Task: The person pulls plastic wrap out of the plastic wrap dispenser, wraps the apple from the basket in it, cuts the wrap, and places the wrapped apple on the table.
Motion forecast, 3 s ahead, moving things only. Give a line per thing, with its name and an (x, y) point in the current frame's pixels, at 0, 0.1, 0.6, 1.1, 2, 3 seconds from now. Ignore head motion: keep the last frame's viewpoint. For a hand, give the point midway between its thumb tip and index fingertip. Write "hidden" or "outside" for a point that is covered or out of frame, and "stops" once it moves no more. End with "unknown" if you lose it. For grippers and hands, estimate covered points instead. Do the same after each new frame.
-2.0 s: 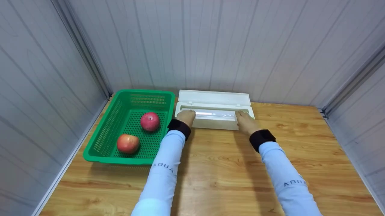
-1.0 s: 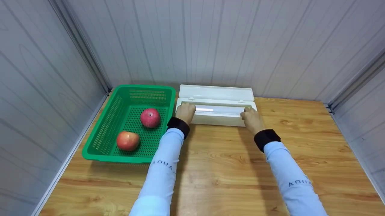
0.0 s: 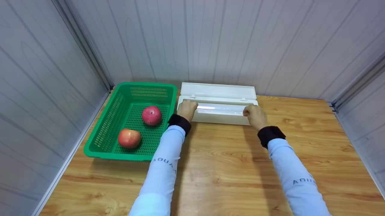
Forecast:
left hand: (191, 106) (191, 106) (192, 104) (192, 100) (192, 100) (190, 98)
right hand: (243, 113) (243, 113) (242, 109) (242, 106) (243, 105) (246, 103)

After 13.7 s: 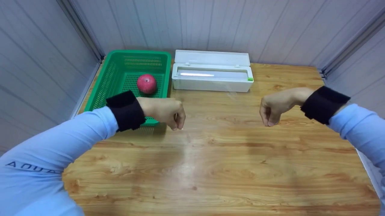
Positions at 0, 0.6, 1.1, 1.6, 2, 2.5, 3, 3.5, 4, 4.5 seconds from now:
clear plastic wrap sheet: (217, 107) (215, 115) (212, 118) (211, 121) (212, 121) (212, 125) stops
left hand: (175, 128) (173, 142) (175, 147) (176, 148) (175, 147) (173, 149) (179, 143) (179, 117) (136, 92) (129, 105)
right hand: (267, 125) (254, 141) (251, 145) (248, 149) (247, 151) (247, 153) (244, 148) (236, 121) (237, 121) (237, 125)

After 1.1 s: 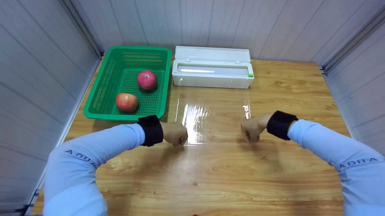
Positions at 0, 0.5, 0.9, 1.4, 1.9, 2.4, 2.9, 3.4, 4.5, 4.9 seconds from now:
red-yellow apple: (126, 102) (126, 102) (126, 102) (126, 102) (126, 102) (126, 102) (126, 102) (130, 103) (130, 95) (147, 77)
clear plastic wrap sheet: (214, 114) (212, 116) (213, 117) (213, 121) stops
left hand: (175, 143) (177, 144) (176, 144) (174, 146) (179, 139) (180, 113) (136, 88) (130, 101) (126, 92) (150, 79)
right hand: (251, 141) (248, 145) (247, 148) (247, 149) (244, 144) (236, 117) (237, 117) (238, 121) stops

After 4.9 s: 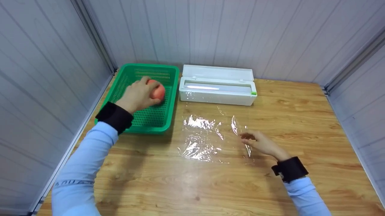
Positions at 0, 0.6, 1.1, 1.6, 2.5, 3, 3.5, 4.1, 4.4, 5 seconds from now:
red-yellow apple: (156, 92) (219, 137) (221, 144) (219, 145) (218, 145) (218, 145) (218, 145) (221, 144) (222, 145) (221, 140)
clear plastic wrap sheet: (215, 132) (215, 132) (215, 132) (215, 132) (219, 127) (218, 128) (218, 127) (216, 126) (218, 123) (221, 120)
left hand: (159, 93) (219, 140) (221, 145) (220, 147) (204, 162) (205, 155) (206, 154) (218, 146) (217, 143) (220, 138)
right hand: (238, 137) (238, 141) (235, 142) (234, 144) (225, 165) (225, 161) (225, 156) (223, 154) (225, 153) (223, 141)

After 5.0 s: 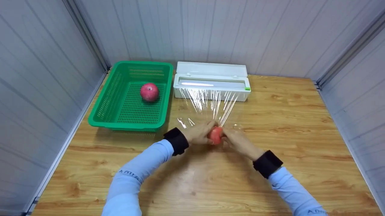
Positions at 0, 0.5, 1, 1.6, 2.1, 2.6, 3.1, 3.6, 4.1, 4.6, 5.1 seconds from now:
red-yellow apple: (215, 135) (213, 130) (212, 128) (212, 129) (211, 127) (216, 122) (218, 125) (216, 125) (214, 124) (213, 121) (212, 115)
clear plastic wrap sheet: (212, 113) (211, 111) (211, 110) (211, 111) (211, 110) (211, 109) (214, 109) (215, 109) (212, 108) (212, 106) (211, 103)
left hand: (214, 134) (209, 126) (208, 126) (188, 133) (190, 122) (210, 126) (212, 122) (211, 123) (211, 123) (211, 119) (209, 114)
right hand: (218, 136) (220, 127) (209, 126) (211, 126) (210, 124) (213, 123) (232, 130) (239, 122) (229, 116) (214, 119) (212, 115)

